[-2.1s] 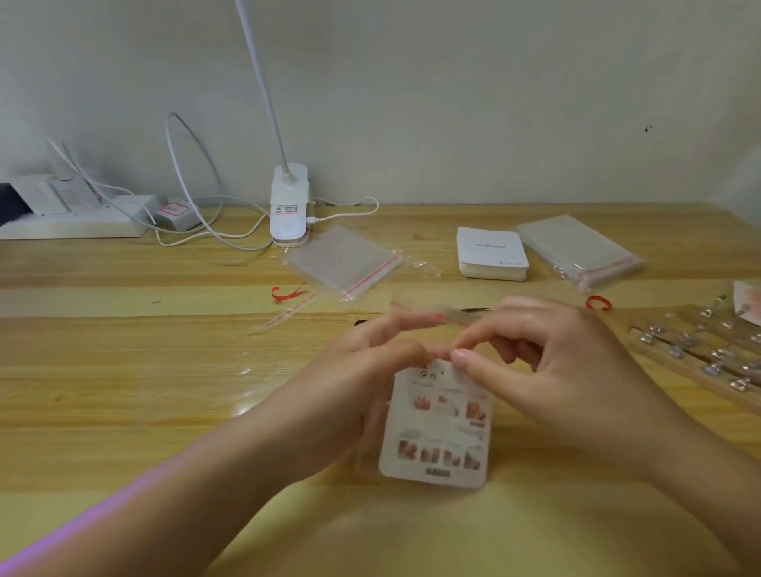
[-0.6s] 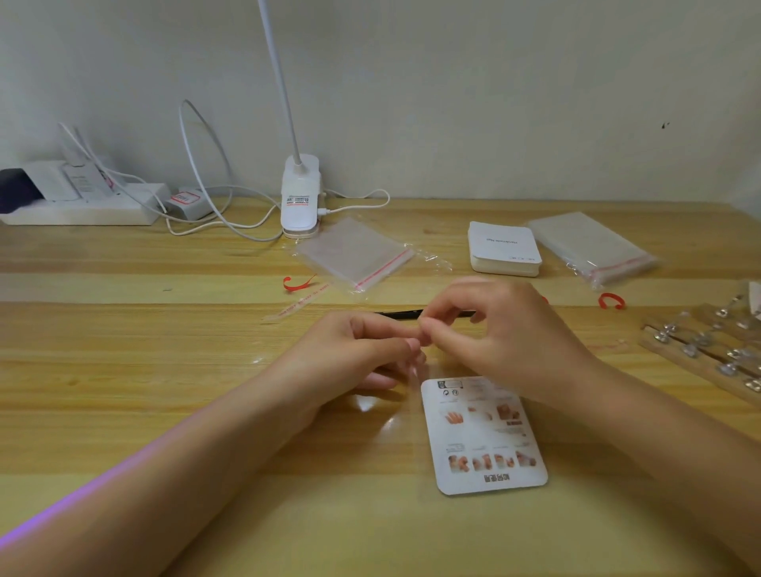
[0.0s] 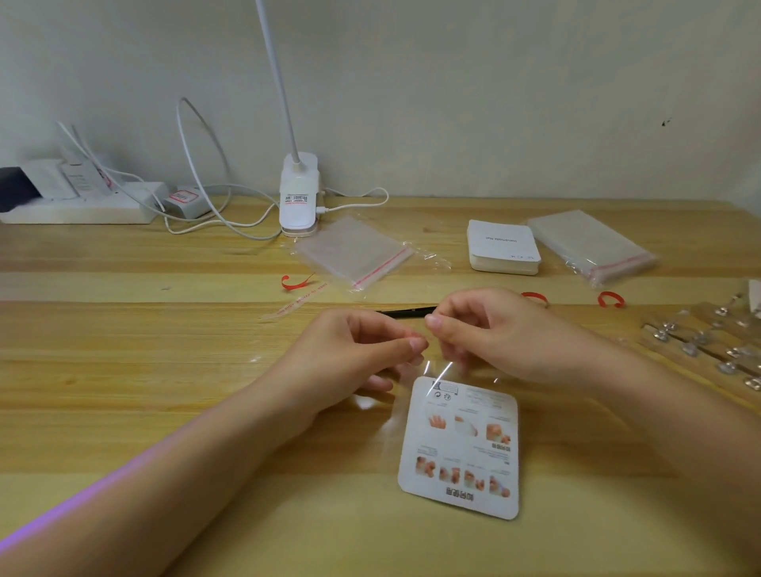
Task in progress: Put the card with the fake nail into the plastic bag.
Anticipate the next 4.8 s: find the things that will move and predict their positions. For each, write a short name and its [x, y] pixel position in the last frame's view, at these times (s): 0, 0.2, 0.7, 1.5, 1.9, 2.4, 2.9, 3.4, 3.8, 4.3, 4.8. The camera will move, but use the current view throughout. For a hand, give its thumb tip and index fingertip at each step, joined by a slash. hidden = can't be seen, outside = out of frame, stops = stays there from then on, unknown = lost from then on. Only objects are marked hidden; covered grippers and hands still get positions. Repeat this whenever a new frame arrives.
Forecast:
printed nail card in clear plastic bag: [459, 443] [456, 440] [421, 458] [438, 449] [425, 448] [439, 444] [456, 438] [461, 386] [443, 398] [443, 394] [445, 372]
thin clear adhesive backing strip: hidden hidden hidden hidden hidden hidden hidden [593, 236] [555, 312] hidden hidden
left hand: [429, 343]/[434, 347] [429, 339]/[435, 338] [452, 349]/[430, 340] [426, 341]/[434, 345] [425, 332]/[422, 343] [422, 332]/[430, 342] [420, 332]/[420, 346] [394, 312]/[398, 320] [397, 307]/[403, 319] [396, 301]/[400, 310] [388, 285]/[393, 292]
right hand: [414, 317]/[429, 342] [409, 319]/[413, 337] [432, 339]/[427, 353] [426, 323]/[427, 342] [418, 322]/[412, 318] [413, 333]/[405, 327] [425, 311]/[430, 325] [603, 198]/[598, 200] [535, 282]/[521, 279] [518, 301]/[536, 311] [468, 302]/[459, 295]

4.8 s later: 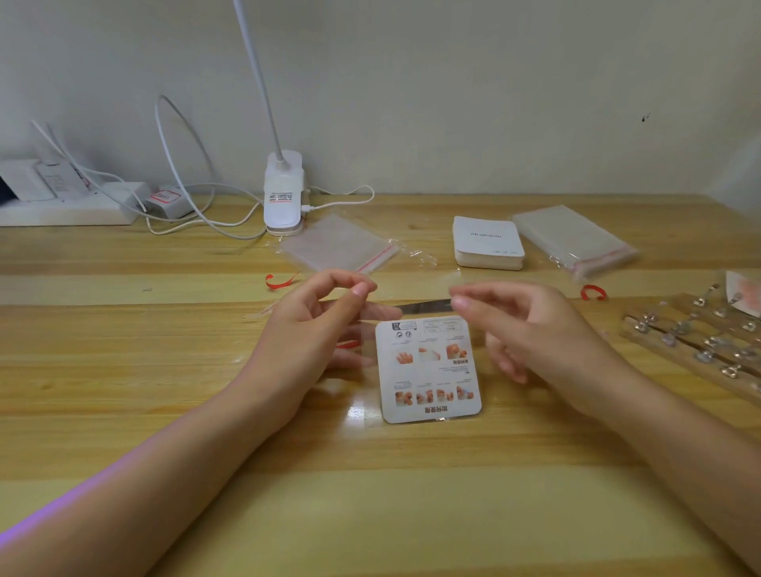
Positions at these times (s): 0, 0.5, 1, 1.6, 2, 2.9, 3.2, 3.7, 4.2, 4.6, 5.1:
printed nail card in clear plastic bag: [428, 368] [432, 364] [428, 376] [421, 382] [423, 387] [446, 360] [443, 360] [464, 350] [621, 236] outside [727, 281]
left hand: [370, 281]/[376, 289] [390, 325]/[401, 297] [372, 336]/[388, 342] [358, 345]/[373, 362] [359, 348]/[377, 372] [398, 340]/[405, 306] [393, 339]/[404, 284] [406, 341]/[439, 327] [414, 358]/[449, 316] [411, 361]/[452, 332] [395, 334]/[431, 322]
right hand: [450, 297]/[442, 290] [455, 316]/[455, 310] [464, 338]/[456, 346] [470, 346]/[442, 357] [475, 347]/[457, 363] [456, 353]/[436, 347] [471, 348]/[432, 353] [498, 347]/[461, 332] [641, 248]/[657, 236] outside [507, 229]/[482, 234]

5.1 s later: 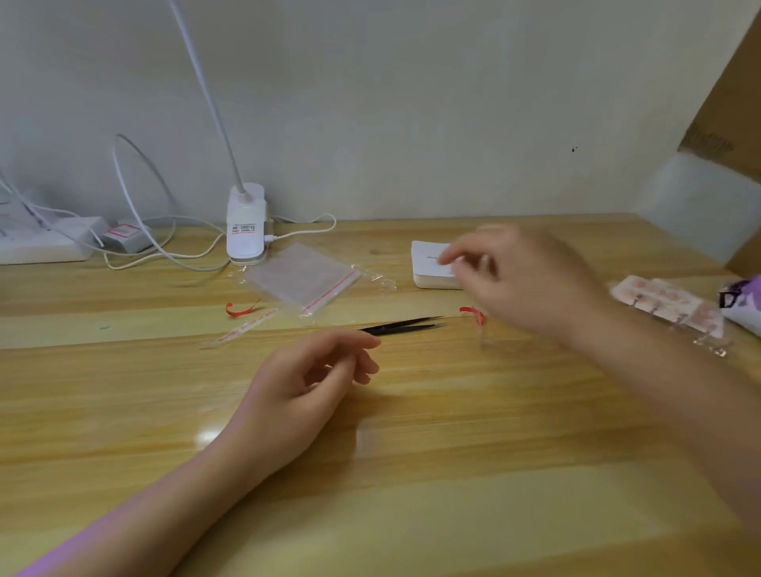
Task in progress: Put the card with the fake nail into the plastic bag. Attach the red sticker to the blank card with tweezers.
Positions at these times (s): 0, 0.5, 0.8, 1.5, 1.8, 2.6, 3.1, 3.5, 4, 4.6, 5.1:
black tweezers: [392, 327] [333, 311] [184, 291] [17, 391] outside hidden hidden hidden outside [182, 306] [372, 355]
wooden stand with pink fake nails: hidden hidden hidden outside outside hidden hidden hidden outside [100, 336] [207, 326]
left hand: [352, 359]/[385, 345] [313, 303]/[339, 297] [117, 168]/[159, 150] outside outside unknown
right hand: [450, 255]/[429, 260] [333, 306]/[333, 303] [201, 279]/[232, 296] outside outside unknown

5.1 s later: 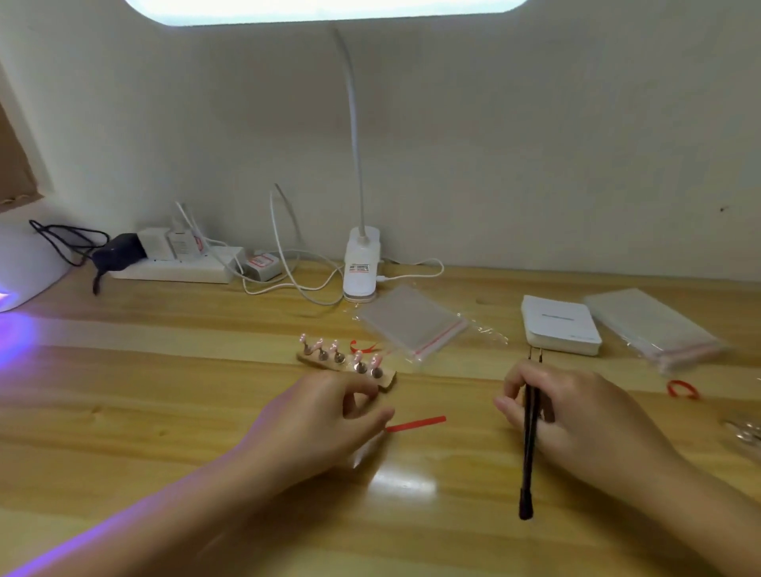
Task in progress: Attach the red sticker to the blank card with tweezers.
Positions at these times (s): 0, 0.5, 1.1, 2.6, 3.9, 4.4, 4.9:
black tweezers: [530, 434] [530, 420] [527, 406] [549, 404] stops
blank white Handmade Nail card: hidden hidden [577, 318] [493, 463] [517, 505] stops
red sticker strip: [415, 424] [415, 424] [415, 424] hidden [422, 405] hidden hidden
left hand: [396, 399]/[389, 382] [526, 337]/[534, 320] [556, 320]/[543, 320] [443, 411]/[498, 402] [405, 420]/[416, 406] [386, 420]/[398, 424] [383, 419]/[393, 425]
right hand: [487, 399]/[506, 411] [526, 402]/[527, 398] [534, 394]/[530, 378] [516, 415]/[509, 422] [517, 437]/[513, 432] [382, 411]/[380, 404] [394, 410]/[398, 408]

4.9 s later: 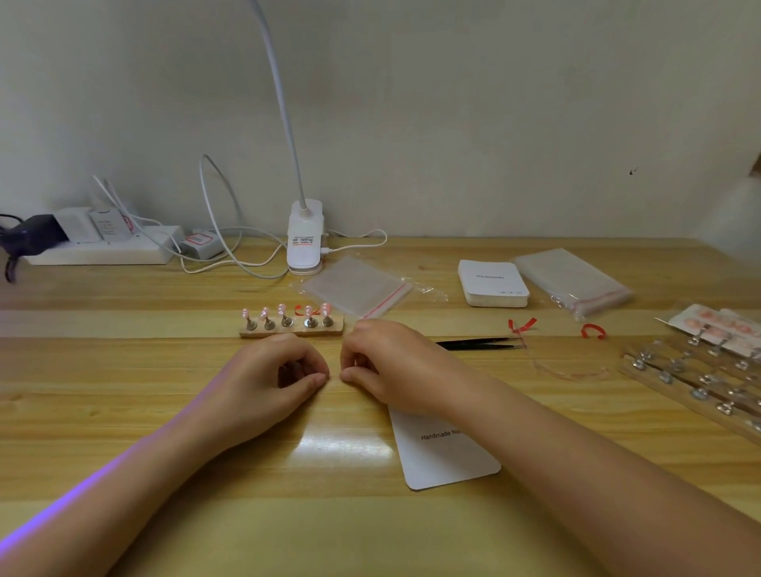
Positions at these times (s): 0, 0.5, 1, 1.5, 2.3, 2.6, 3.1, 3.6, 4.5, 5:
red sticker strip: hidden hidden hidden hidden [477, 390] [504, 402] [509, 384] [461, 356] [437, 359] [443, 357]
left hand: [322, 379]/[330, 381] [325, 379]/[332, 379] [328, 378]/[332, 378] [326, 377]/[332, 379] [449, 376]/[445, 379] [500, 383]/[485, 386] [503, 362]/[498, 378] [453, 344]/[457, 356] [424, 360]/[430, 364] [423, 363]/[430, 369]
right hand: [332, 368]/[337, 367] [333, 376]/[341, 377] [332, 386]/[333, 385] [348, 353]/[350, 360] [456, 366]/[443, 369] [466, 365]/[463, 378] [491, 360]/[479, 349] [485, 347]/[483, 361] [456, 355]/[456, 369] [459, 358]/[460, 373]

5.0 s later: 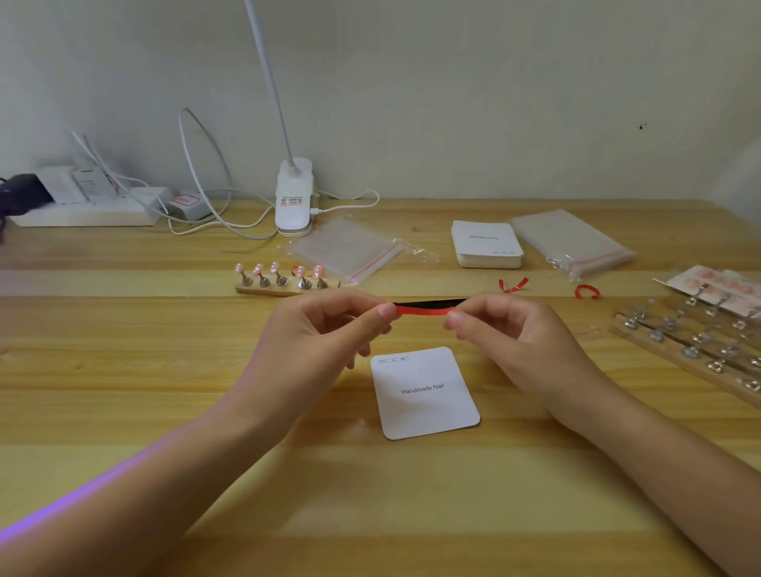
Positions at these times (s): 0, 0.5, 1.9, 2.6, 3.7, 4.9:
red sticker strip: [423, 310] [417, 319] [421, 367] [422, 369] stops
left hand: [396, 311]/[406, 319] [399, 318]/[407, 321] [389, 364]/[378, 382] [393, 363]/[374, 375] [389, 367]/[375, 370] [412, 391]/[360, 419]
right hand: [439, 312]/[440, 327] [447, 302]/[448, 326] [439, 355]/[452, 370] [436, 363]/[450, 373] [447, 352]/[466, 371] [460, 369]/[489, 396]

